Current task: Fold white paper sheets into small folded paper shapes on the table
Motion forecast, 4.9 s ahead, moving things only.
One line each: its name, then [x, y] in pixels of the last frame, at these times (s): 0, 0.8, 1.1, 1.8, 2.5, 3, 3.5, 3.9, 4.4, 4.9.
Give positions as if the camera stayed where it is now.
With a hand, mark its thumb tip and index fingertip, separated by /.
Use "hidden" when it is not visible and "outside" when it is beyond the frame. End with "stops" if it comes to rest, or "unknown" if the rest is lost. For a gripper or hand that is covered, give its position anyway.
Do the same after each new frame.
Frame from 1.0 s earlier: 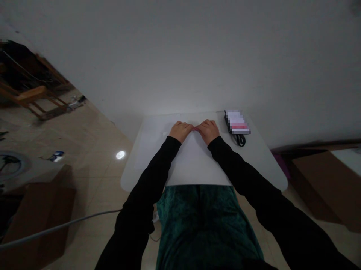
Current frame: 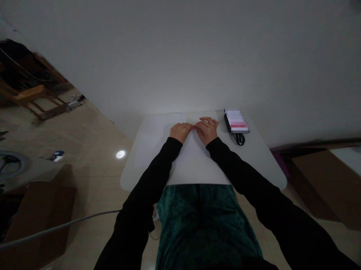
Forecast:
white paper sheet: [192, 144] [184, 143] [188, 144] [185, 143] [190, 143] [190, 141] [190, 146] [190, 145] [189, 145] [192, 137]
left hand: [192, 128]/[191, 129] [173, 123]/[174, 126] [189, 128]/[189, 128] [183, 124]/[183, 126] [192, 127]/[191, 127] [180, 127]/[180, 126] [189, 131]/[190, 129] [188, 131]/[187, 130] [179, 133]/[178, 134] [160, 123]/[160, 122]
right hand: [196, 127]/[194, 128] [202, 124]/[201, 121] [194, 128]/[193, 129] [198, 127]/[198, 128] [195, 126]/[194, 128] [201, 122]/[199, 126] [195, 127]/[194, 130] [197, 126]/[195, 129] [201, 124]/[199, 128] [209, 120]/[206, 122]

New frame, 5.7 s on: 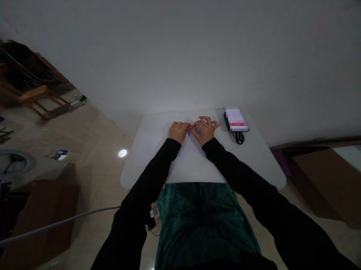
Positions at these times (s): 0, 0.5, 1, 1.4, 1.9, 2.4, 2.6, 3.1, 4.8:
white paper sheet: [189, 143] [186, 137] [189, 140] [188, 142] [186, 142] [192, 126] [189, 120] [188, 117] [173, 116]
left hand: [191, 126]/[190, 128] [177, 121]/[178, 124] [189, 126]/[189, 127] [187, 128]/[188, 128] [177, 127]/[177, 126] [157, 117]/[156, 117] [161, 113]/[163, 116] [175, 121]/[175, 120] unknown
right hand: [193, 126]/[193, 128] [205, 121]/[205, 122] [191, 125]/[192, 127] [191, 126]/[192, 129] [195, 124]/[194, 128] [208, 115]/[208, 117] [209, 114]/[211, 116] [207, 116]/[209, 119] [197, 120]/[199, 123]

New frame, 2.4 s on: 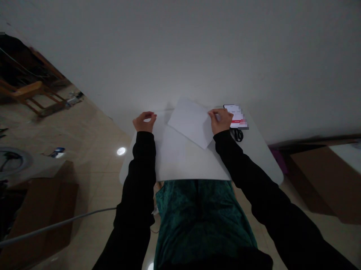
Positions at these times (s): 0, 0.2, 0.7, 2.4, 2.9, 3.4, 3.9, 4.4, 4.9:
white paper sheet: [192, 123] [189, 117] [188, 114] [172, 114] [186, 136] [189, 141] [189, 147] [194, 151] [194, 152]
left hand: [156, 114]/[155, 114] [160, 110]/[162, 113] [174, 118]/[174, 117] unknown
right hand: [208, 112]/[208, 115] [209, 111]/[210, 114] [206, 114]/[208, 116] [197, 118]/[198, 120] [202, 127]/[204, 126] [207, 127]/[205, 127] [203, 128]/[199, 124] [199, 125]/[198, 126] [196, 125]/[197, 127]

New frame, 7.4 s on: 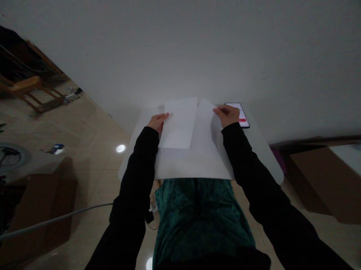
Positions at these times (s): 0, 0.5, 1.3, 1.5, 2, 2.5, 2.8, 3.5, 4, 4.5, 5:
white paper sheet: [206, 126] [202, 120] [202, 110] [204, 112] [198, 110] [202, 107] [205, 104] [224, 87] [217, 92] [192, 115] [182, 104]
white paper half sheet: [178, 123] [175, 112] [161, 101] [175, 110] [166, 92] [164, 92] [167, 92] [161, 103] [154, 122] stops
left hand: [171, 113]/[170, 116] [168, 111]/[165, 112] [153, 105]/[152, 107] [166, 113]/[164, 112] [164, 105]/[163, 108] [164, 106]/[160, 107] [161, 106]/[156, 104] [156, 111]/[151, 108] [146, 125]/[136, 119] [175, 108]/[173, 119] [169, 106]/[168, 115]
right hand: [214, 109]/[215, 111] [211, 113]/[215, 112] [218, 102]/[221, 106] [221, 100]/[222, 104] [203, 110]/[206, 108] unknown

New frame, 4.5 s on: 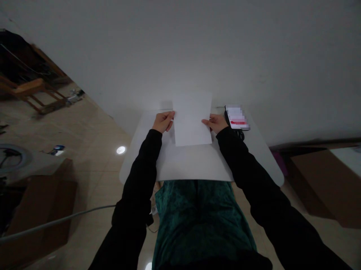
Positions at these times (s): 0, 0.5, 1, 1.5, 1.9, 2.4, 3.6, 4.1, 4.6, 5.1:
white paper sheet: [192, 118] [183, 107] [193, 110] [204, 122] [199, 124] [199, 123] [194, 118] [197, 121] [198, 121] [195, 120]
left hand: [176, 111]/[173, 121] [170, 108]/[169, 118] [183, 116]/[182, 122] [175, 113]/[187, 115] [191, 117]/[192, 121] [192, 118]/[193, 119] [186, 115]/[185, 114] [189, 117]/[187, 116] [190, 117]/[188, 116] [186, 116]/[185, 115]
right hand: [200, 121]/[202, 119] [196, 125]/[198, 119] [204, 114]/[204, 115] [208, 110]/[210, 111] [198, 116]/[202, 115] [198, 116]/[200, 116] [201, 115]/[204, 118] [207, 112]/[211, 112] [212, 109]/[212, 113] [199, 116]/[201, 124]

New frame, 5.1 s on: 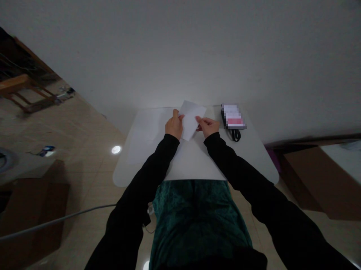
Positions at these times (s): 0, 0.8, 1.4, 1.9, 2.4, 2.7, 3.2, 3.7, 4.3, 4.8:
white paper sheet: [191, 119] [187, 116] [182, 114] [175, 111] [181, 114] [186, 115] [186, 118] [192, 126] [191, 116] [195, 125]
left hand: [183, 115]/[181, 114] [178, 112]/[176, 111] [174, 110]/[172, 110] [167, 108]/[165, 109] [175, 111]/[172, 114] [186, 115]/[182, 115] [189, 123]/[185, 121] [188, 119]/[182, 128] [190, 124]/[185, 112] [187, 122]/[188, 122]
right hand: [196, 115]/[198, 123] [191, 120]/[192, 126] [186, 124]/[187, 137] [181, 127]/[189, 140] [190, 121]/[194, 135] [193, 119]/[200, 130] [194, 118]/[201, 129] [201, 113]/[200, 121] [203, 115]/[201, 118] [200, 114]/[200, 115]

